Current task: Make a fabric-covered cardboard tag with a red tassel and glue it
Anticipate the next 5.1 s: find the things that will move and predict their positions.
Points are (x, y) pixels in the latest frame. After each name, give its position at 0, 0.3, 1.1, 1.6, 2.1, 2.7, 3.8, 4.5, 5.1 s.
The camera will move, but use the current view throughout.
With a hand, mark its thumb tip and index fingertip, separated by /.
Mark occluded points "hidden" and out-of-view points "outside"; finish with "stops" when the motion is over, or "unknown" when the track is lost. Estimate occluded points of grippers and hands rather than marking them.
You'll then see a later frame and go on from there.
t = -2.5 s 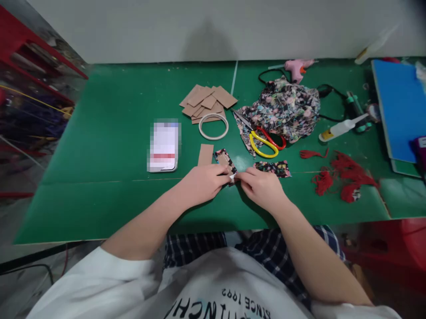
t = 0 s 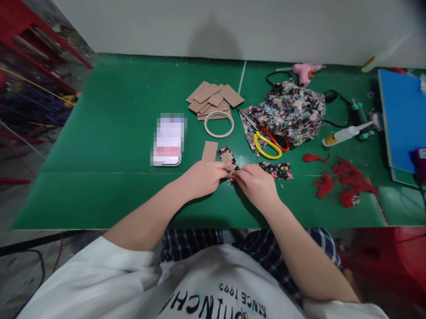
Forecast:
left hand: (219, 175)/(231, 178) (219, 176)/(231, 178) (219, 175)/(232, 178) (219, 175)/(231, 178) (219, 176)/(231, 178) (220, 175)/(231, 178) (225, 179)/(236, 179) stops
right hand: (235, 175)/(236, 177) (235, 175)/(236, 178) (236, 175)/(235, 178) (237, 176)/(235, 176) (236, 174)/(236, 177) (238, 178)/(234, 177) (245, 176)/(237, 176) (237, 182)/(237, 171) (244, 174)/(244, 177)

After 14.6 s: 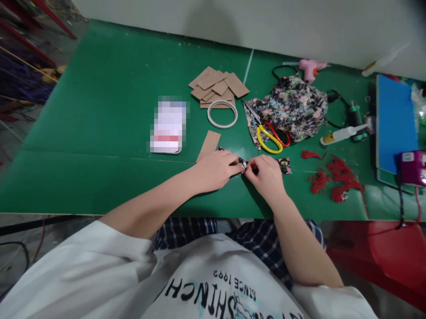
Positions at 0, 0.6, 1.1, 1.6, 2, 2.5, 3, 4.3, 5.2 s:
floral fabric-covered cardboard tag: (236, 162) (236, 161) (239, 160) (245, 163) (243, 164) (247, 165) (247, 165) (277, 172) (277, 172)
red tassel: (309, 154) (309, 154) (309, 154) (309, 154) (309, 154) (309, 154) (309, 154) (292, 164) (276, 166)
small white tape backing: (245, 164) (244, 165) (247, 164) (281, 152) (307, 153) (300, 155) (293, 157) stops
left hand: (234, 171)/(243, 169) (235, 171)/(242, 171) (234, 171)/(242, 171) (236, 166)/(240, 164) (237, 169)/(240, 158) (237, 164)/(248, 158) (234, 161)/(250, 154) (295, 160)/(288, 155) (268, 156)/(265, 158)
right hand: (249, 166)/(250, 169) (249, 166)/(250, 168) (253, 164)/(252, 167) (286, 155)/(284, 157) (318, 157)/(313, 157) (317, 163)/(305, 158) (336, 157)/(333, 153) (294, 164)/(295, 160) (273, 165)/(269, 160)

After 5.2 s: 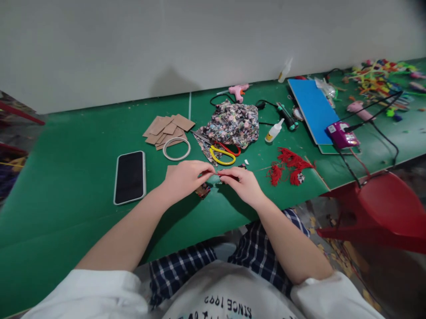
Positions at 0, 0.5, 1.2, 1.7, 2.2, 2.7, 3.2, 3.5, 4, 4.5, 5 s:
floral fabric-covered cardboard tag: (202, 188) (202, 188) (202, 188) (202, 188) (194, 189) stops
red tassel: (230, 176) (232, 174) (232, 176) (228, 179) (214, 195) (216, 199) stops
left hand: (213, 173)/(215, 175) (213, 170)/(206, 173) (218, 181)/(219, 169) (212, 179)/(214, 179) (200, 186)/(199, 185) (201, 185)/(202, 186) (199, 184)/(202, 188) (198, 185)/(202, 188) (198, 184)/(201, 188) (197, 183)/(202, 186) (195, 184)/(201, 189)
right hand: (221, 178)/(217, 175) (224, 176)/(226, 172) (223, 178)/(226, 173) (218, 183)/(218, 180) (208, 196)/(207, 194) (211, 200)/(212, 199) (209, 202)/(211, 203) (211, 201)/(213, 202) (212, 199)/(214, 201) (213, 199)/(214, 201) (211, 202)/(212, 204)

